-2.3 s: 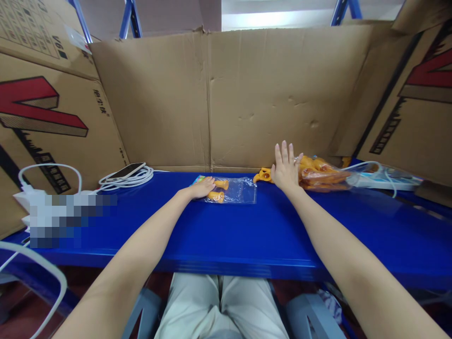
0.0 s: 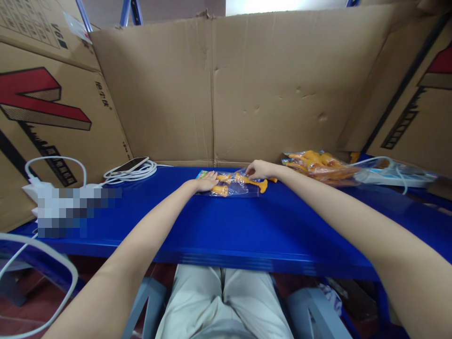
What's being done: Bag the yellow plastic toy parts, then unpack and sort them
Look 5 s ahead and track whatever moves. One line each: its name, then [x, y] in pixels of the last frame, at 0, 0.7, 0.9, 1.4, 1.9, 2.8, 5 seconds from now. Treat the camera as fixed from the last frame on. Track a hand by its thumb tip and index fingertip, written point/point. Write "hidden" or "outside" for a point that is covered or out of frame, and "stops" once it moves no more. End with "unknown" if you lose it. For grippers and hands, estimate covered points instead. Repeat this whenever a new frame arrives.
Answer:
clear plastic bag with colorful header: [231, 185] [232, 184] [232, 185] [228, 184] [224, 183] [224, 181] [219, 181]
yellow plastic toy part: [253, 183] [242, 179] [242, 177] [237, 179] [224, 176] [222, 177] hidden
yellow plastic toy part: hidden hidden hidden [274, 174] [274, 174] [259, 173] [225, 180]
right hand: [250, 179]/[246, 177] [253, 181]/[252, 183] [255, 180]/[254, 181] [247, 182]/[246, 184] [234, 181]/[232, 177] [265, 176]/[264, 174] [237, 181]/[233, 179]

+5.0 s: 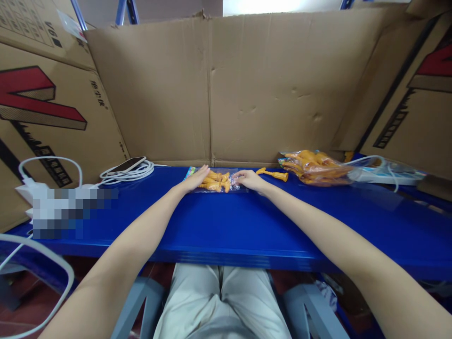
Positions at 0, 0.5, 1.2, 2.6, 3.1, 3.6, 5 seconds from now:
clear plastic bag with colorful header: [216, 181] [217, 181] [217, 179] [224, 183] [223, 182] [222, 183] [228, 189]
yellow plastic toy part: [273, 174] [273, 174] [258, 181] [229, 185] hidden hidden hidden
right hand: [234, 181]/[231, 179] [233, 181]/[228, 179] [261, 171]/[258, 170] [234, 179]/[231, 176] [236, 182]/[236, 182] [236, 183]/[235, 180] [253, 165]/[258, 164]

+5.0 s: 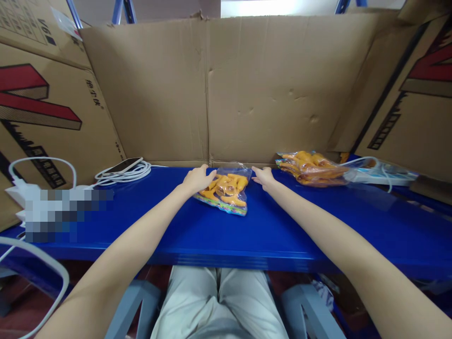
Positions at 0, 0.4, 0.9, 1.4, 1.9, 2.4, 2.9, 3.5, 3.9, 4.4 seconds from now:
clear plastic bag with colorful header: [226, 189] [230, 190] [230, 189] [229, 189] [229, 189] [231, 188] [226, 190] [229, 194] [235, 165] [312, 151]
left hand: [215, 171]/[208, 168] [216, 172]/[212, 174] [214, 173]/[211, 175] [211, 173]/[211, 168] [209, 176]/[210, 174] [209, 173]/[212, 176] [212, 172]/[213, 170] [221, 163]/[225, 160] [196, 170]/[195, 165] [198, 172]/[196, 166]
right hand: [250, 166]/[255, 165] [243, 171]/[243, 173] [241, 172]/[240, 172] [243, 173]/[241, 169] [245, 175]/[245, 171] [242, 170]/[245, 172] [235, 174]/[237, 175] [235, 175]/[231, 179] [249, 155]/[245, 155] [327, 148]/[332, 147]

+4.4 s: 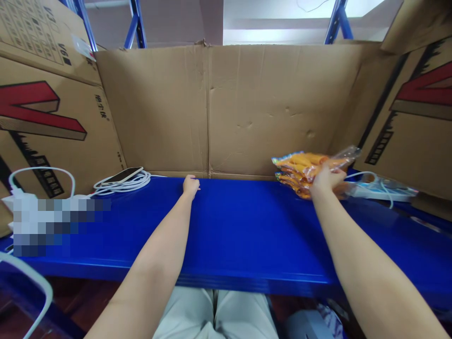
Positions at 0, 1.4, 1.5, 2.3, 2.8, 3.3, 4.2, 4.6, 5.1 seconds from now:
left hand: [197, 183]/[196, 176] [202, 190]/[203, 183] [184, 188]/[183, 181] [138, 191]/[125, 182] [191, 192]/[191, 180] [198, 191]/[198, 186] stops
right hand: [325, 163]/[330, 162] [252, 193]/[248, 191] [251, 193]/[247, 191] [252, 193]/[247, 191] [251, 193]/[249, 193] [247, 187]/[248, 189] [248, 188]/[247, 189] [248, 188]/[247, 190] [252, 176]/[252, 176]

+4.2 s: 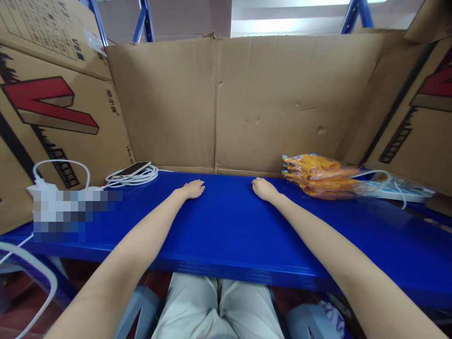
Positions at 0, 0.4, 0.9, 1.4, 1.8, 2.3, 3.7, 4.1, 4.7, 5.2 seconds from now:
clear plastic bag with colorful header: [316, 165] [316, 165] [316, 165] [317, 166] [317, 164] [253, 166] [248, 163] [240, 148] [228, 141] [228, 162]
left hand: [204, 186]/[203, 181] [204, 186]/[204, 182] [204, 186]/[204, 182] [204, 186]/[204, 182] [205, 186]/[204, 182] [205, 186]/[204, 181] [231, 157]/[233, 159] [222, 137]/[224, 138] [202, 136]/[210, 145] [215, 157]/[216, 161]
right hand: [254, 184]/[252, 186] [254, 185]/[253, 187] [259, 173]/[258, 173] [299, 155]/[303, 155] [299, 151]/[302, 152] [245, 162]/[242, 160] [253, 150]/[257, 153] [249, 128]/[250, 135] [257, 137]/[241, 149] [246, 156]/[242, 165]

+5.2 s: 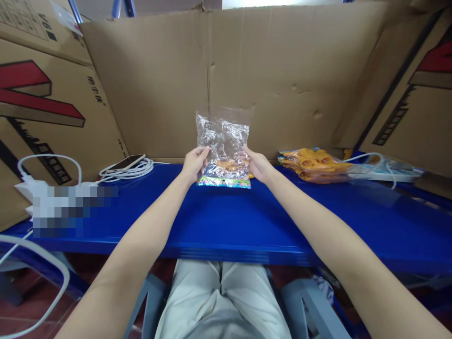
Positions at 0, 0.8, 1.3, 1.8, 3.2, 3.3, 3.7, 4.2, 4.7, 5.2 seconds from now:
clear plastic bag with colorful header: [223, 151] [228, 147] [229, 148] [229, 147] [242, 143] [235, 145] [147, 156] [143, 159] [139, 163] [134, 163]
clear bag of yellow toy parts: [311, 160] [311, 160] [311, 160] [311, 160] [311, 160] [311, 160] [311, 160] [315, 159] [313, 145] [310, 131]
left hand: [209, 146]/[211, 151] [203, 143]/[206, 151] [205, 145]/[207, 153] [205, 143]/[208, 151] [219, 165]/[234, 154] [214, 160]/[228, 150] [144, 168]/[148, 168] unknown
right hand: [241, 144]/[238, 154] [251, 138]/[250, 149] [248, 145]/[256, 149] [250, 143]/[251, 146] [255, 140]/[255, 141] [253, 142]/[253, 143] [245, 153]/[244, 154] [284, 149]/[290, 145] unknown

